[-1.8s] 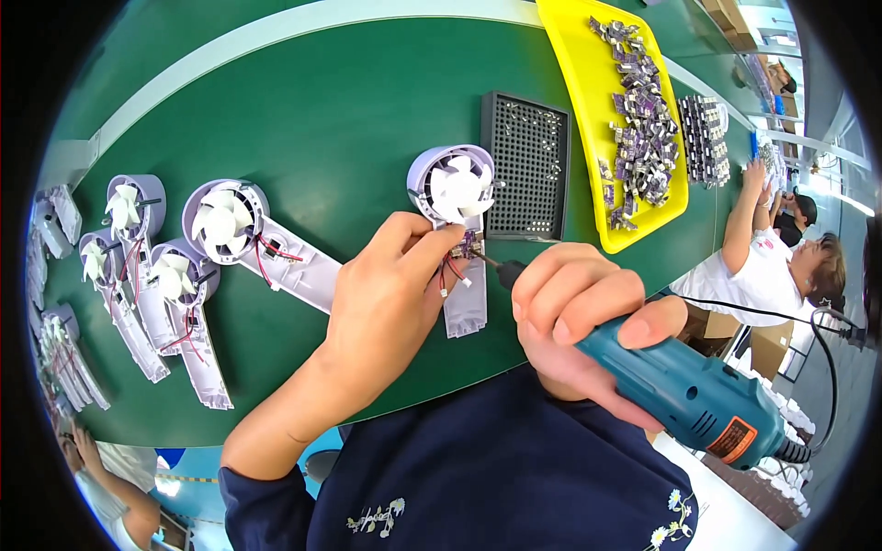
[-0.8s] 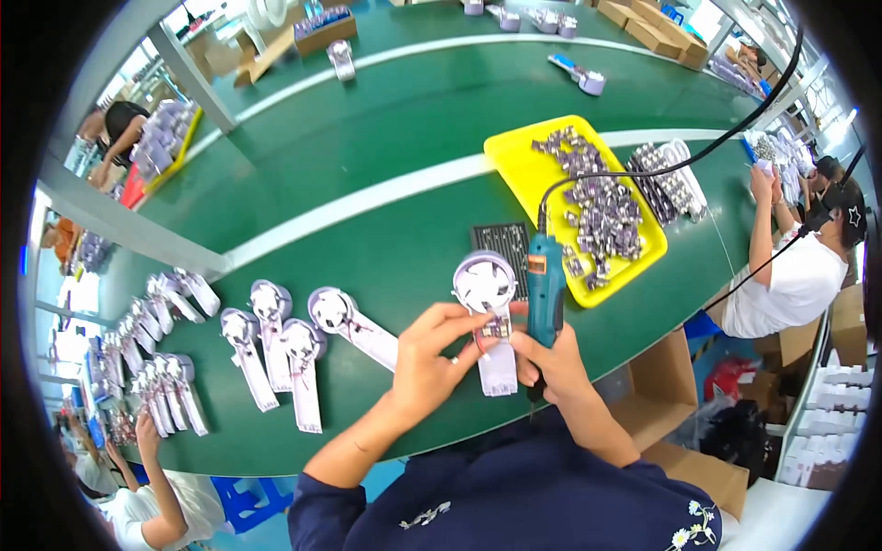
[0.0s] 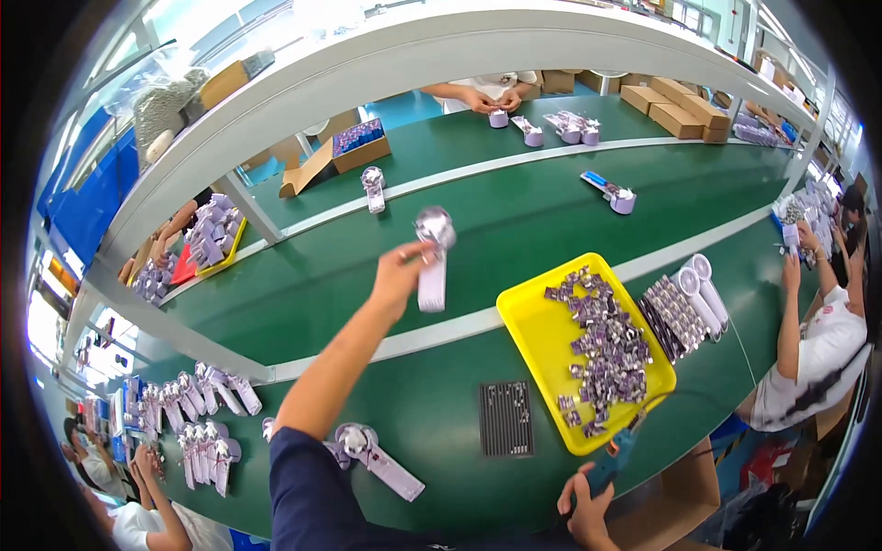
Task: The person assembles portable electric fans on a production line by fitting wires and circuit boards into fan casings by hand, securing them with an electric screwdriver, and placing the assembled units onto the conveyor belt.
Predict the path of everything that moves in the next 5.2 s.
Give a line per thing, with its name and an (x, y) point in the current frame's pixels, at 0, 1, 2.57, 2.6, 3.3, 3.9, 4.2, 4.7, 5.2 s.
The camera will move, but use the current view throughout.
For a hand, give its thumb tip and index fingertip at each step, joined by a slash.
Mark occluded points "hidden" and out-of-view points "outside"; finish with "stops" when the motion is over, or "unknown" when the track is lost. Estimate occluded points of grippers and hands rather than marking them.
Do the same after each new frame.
teal electric screwdriver: (606, 466) (616, 471) (604, 382) (595, 394) (488, 435) (489, 432) (488, 428) stops
lilac handheld fan casing: (375, 459) (375, 459) (455, 443) stops
small purple circuit board: hidden hidden (570, 411) (554, 415) (468, 443) stops
left hand: (434, 257)/(436, 246) (358, 294)/(354, 280) (449, 449)/(444, 443) stops
right hand: (576, 478)/(580, 471) (609, 485)/(592, 467) (572, 412)/(580, 398) (559, 424)/(570, 409) (469, 458)/(487, 448) (472, 455)/(485, 443) stops

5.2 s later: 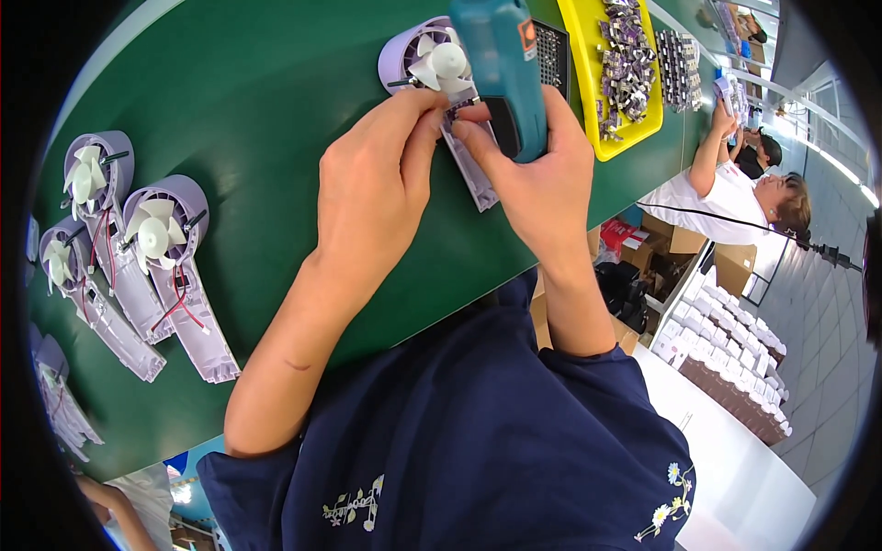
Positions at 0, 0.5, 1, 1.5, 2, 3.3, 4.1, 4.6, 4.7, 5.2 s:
teal electric screwdriver: (503, 80) (487, 74) (466, 74) (714, 132) (714, 189) (714, 171) (723, 200) (730, 203) (733, 197) (749, 205)
lilac handheld fan casing: (448, 99) (449, 108) (447, 130) (440, 104) (424, 111) (425, 118) (449, 104) stops
small purple circuit board: (456, 114) (451, 115) (448, 125) (444, 116) (428, 124) (425, 127) (464, 107) stops
left hand: (434, 118)/(435, 108) (427, 117)/(436, 102) (445, 135)/(446, 109) (439, 132)/(440, 102) (427, 142)/(425, 110) (426, 147)/(428, 110) (465, 190)/(480, 168) (470, 193)/(473, 184) (470, 194)/(471, 187) (473, 206)/(473, 193)
right hand: (466, 129)/(492, 107) (463, 129)/(487, 99) (479, 134)/(480, 97) (747, 182)/(700, 83) (716, 254)/(710, 157) (707, 221)/(690, 139) (730, 252)/(733, 171) (735, 260)/(728, 181) (738, 262)/(724, 181) (748, 255)/(721, 188)

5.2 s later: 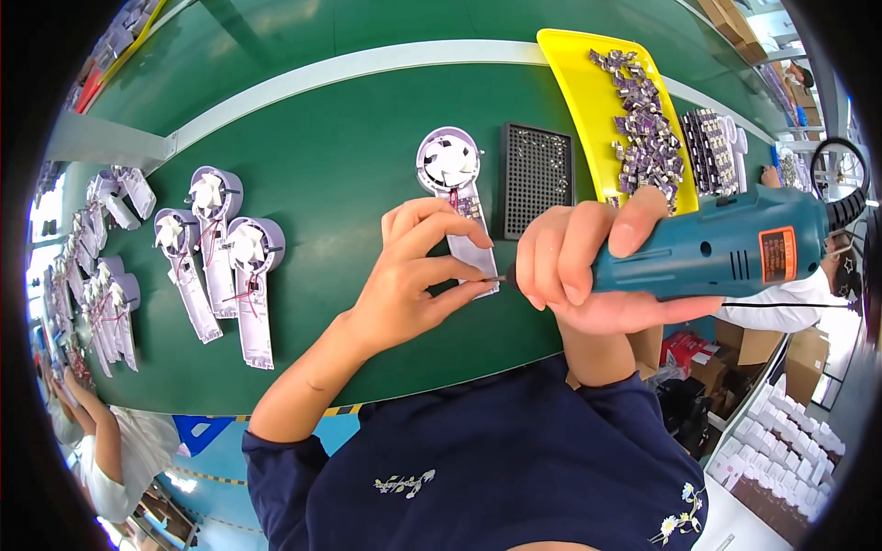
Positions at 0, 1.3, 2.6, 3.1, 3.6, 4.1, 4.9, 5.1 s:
teal electric screwdriver: (696, 253) (638, 265) (590, 205) (594, 235) (623, 263) (596, 315) (609, 274) (622, 274)
lilac handheld fan casing: (459, 201) (460, 206) (459, 205) (553, 238) (496, 15) outside outside outside
lilac handheld fan casing: (254, 282) (254, 282) (254, 282) (254, 282) hidden hidden hidden (237, 251)
left hand: (477, 290)/(471, 278) (463, 245)/(460, 213) (458, 220)/(459, 195) (527, 261)/(535, 240) (480, 21)/(478, 11) outside (264, 250)/(216, 224) (239, 276)/(194, 256)
right hand: (724, 319)/(628, 237) (668, 364)/(612, 208) (557, 229)/(555, 193) (554, 267)/(555, 244) (594, 273)/(590, 271) (560, 344)/(545, 332) (622, 292)/(579, 263) (638, 286)/(591, 262)

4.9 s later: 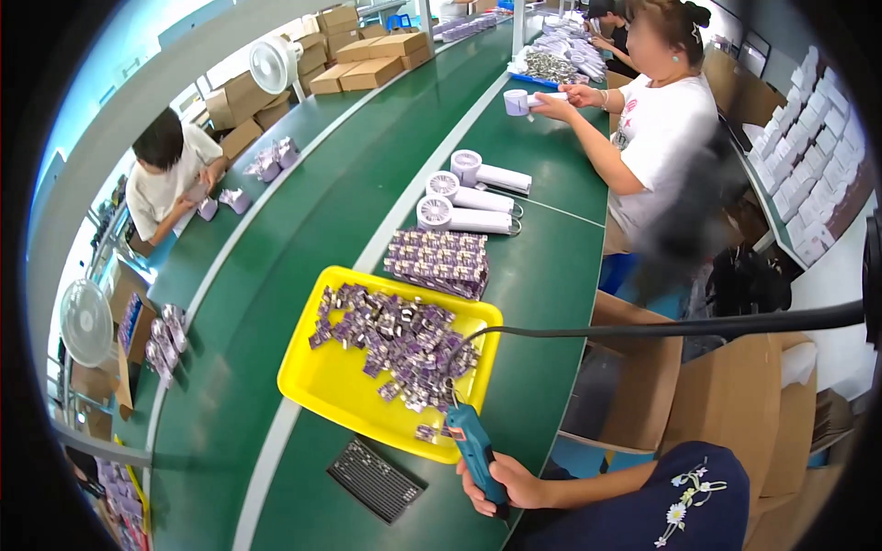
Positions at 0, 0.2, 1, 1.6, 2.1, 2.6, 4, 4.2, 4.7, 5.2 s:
teal electric screwdriver: (477, 457) (484, 447) (480, 444) (336, 306) (329, 321) (332, 437) (327, 483) (337, 507) (322, 506) (326, 504)
lilac handheld fan casing: hidden outside outside (336, 525) (358, 522) (354, 520) (348, 522) (342, 526) (341, 526) (347, 521)
small purple circuit board: hidden hidden hidden hidden hidden (352, 474) (345, 513) (356, 538) (344, 533) (346, 532)
left hand: outside outside outside (325, 534)/(329, 533) (357, 530)/(347, 529) (346, 531)/(342, 522) (349, 536)/(339, 529) (340, 540)/(329, 535) (333, 540)/(316, 533) (330, 540)/(317, 533)
right hand: (491, 465)/(454, 472) (499, 444)/(461, 462) (502, 440)/(465, 450) (361, 336)/(349, 311) (358, 337)/(347, 320) (341, 471)/(345, 453) (352, 518)/(335, 499) (362, 537)/(333, 513) (351, 534)/(324, 514) (353, 533)/(333, 517)

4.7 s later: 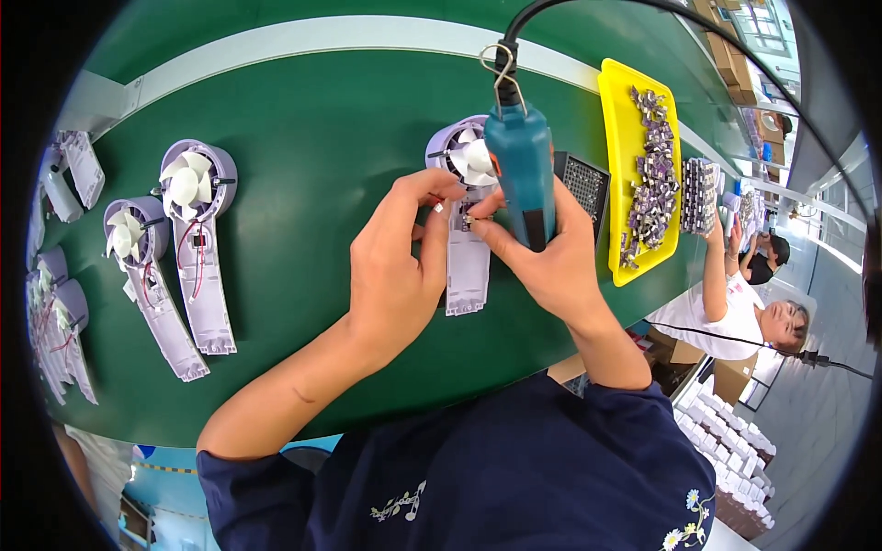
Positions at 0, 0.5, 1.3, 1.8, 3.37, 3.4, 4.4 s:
teal electric screwdriver: (522, 172) (522, 176) (527, 172) (505, 185) (704, 317) (699, 318) (686, 329)
lilac handheld fan casing: (467, 204) (471, 205) (468, 206) (465, 208) (445, 193) (446, 195) (496, 240)
small purple circuit board: (470, 218) (471, 218) (469, 220) (470, 220) (443, 204) (445, 206) (498, 253)
left hand: (443, 208)/(450, 177) (442, 203)/(451, 179) (442, 205)/(453, 184) (444, 203)/(453, 182) (441, 221)/(439, 186) (440, 222)/(438, 186) (489, 261)/(496, 237)
right hand: (479, 229)/(493, 175) (480, 230)/(492, 189) (478, 227)/(493, 196) (481, 226)/(493, 197) (710, 373)/(722, 288) (707, 374)/(717, 289) (680, 380)/(688, 293)

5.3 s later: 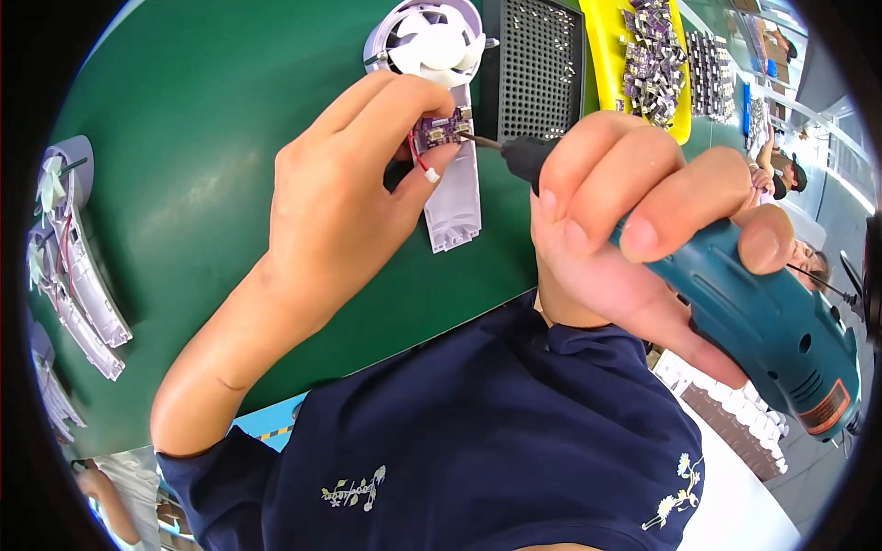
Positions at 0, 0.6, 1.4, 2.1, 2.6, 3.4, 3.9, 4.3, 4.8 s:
teal electric screwdriver: (724, 282) (731, 272) (748, 243) (751, 187) (751, 211) (741, 267) (724, 282) (709, 311) (627, 130)
small purple circuit board: (442, 131) (458, 126) (463, 122) (462, 122) (460, 124) (453, 128) (451, 128) (449, 131) (447, 122)
left hand: (434, 147)/(441, 106) (437, 153)/(447, 124) (428, 141)/(443, 134) (439, 136)/(446, 125) (435, 140)/(444, 126) (432, 149)/(444, 125) (423, 148)/(443, 124) (420, 150)/(445, 118) (417, 142)/(428, 116)
right hand: (723, 412)/(804, 258) (747, 418)/(819, 279) (768, 369)/(821, 219) (777, 297)/(798, 140) (783, 330)/(810, 181) (754, 394)/(825, 245) (723, 415)/(815, 242) (702, 394)/(745, 263) (578, 154)/(571, 113)

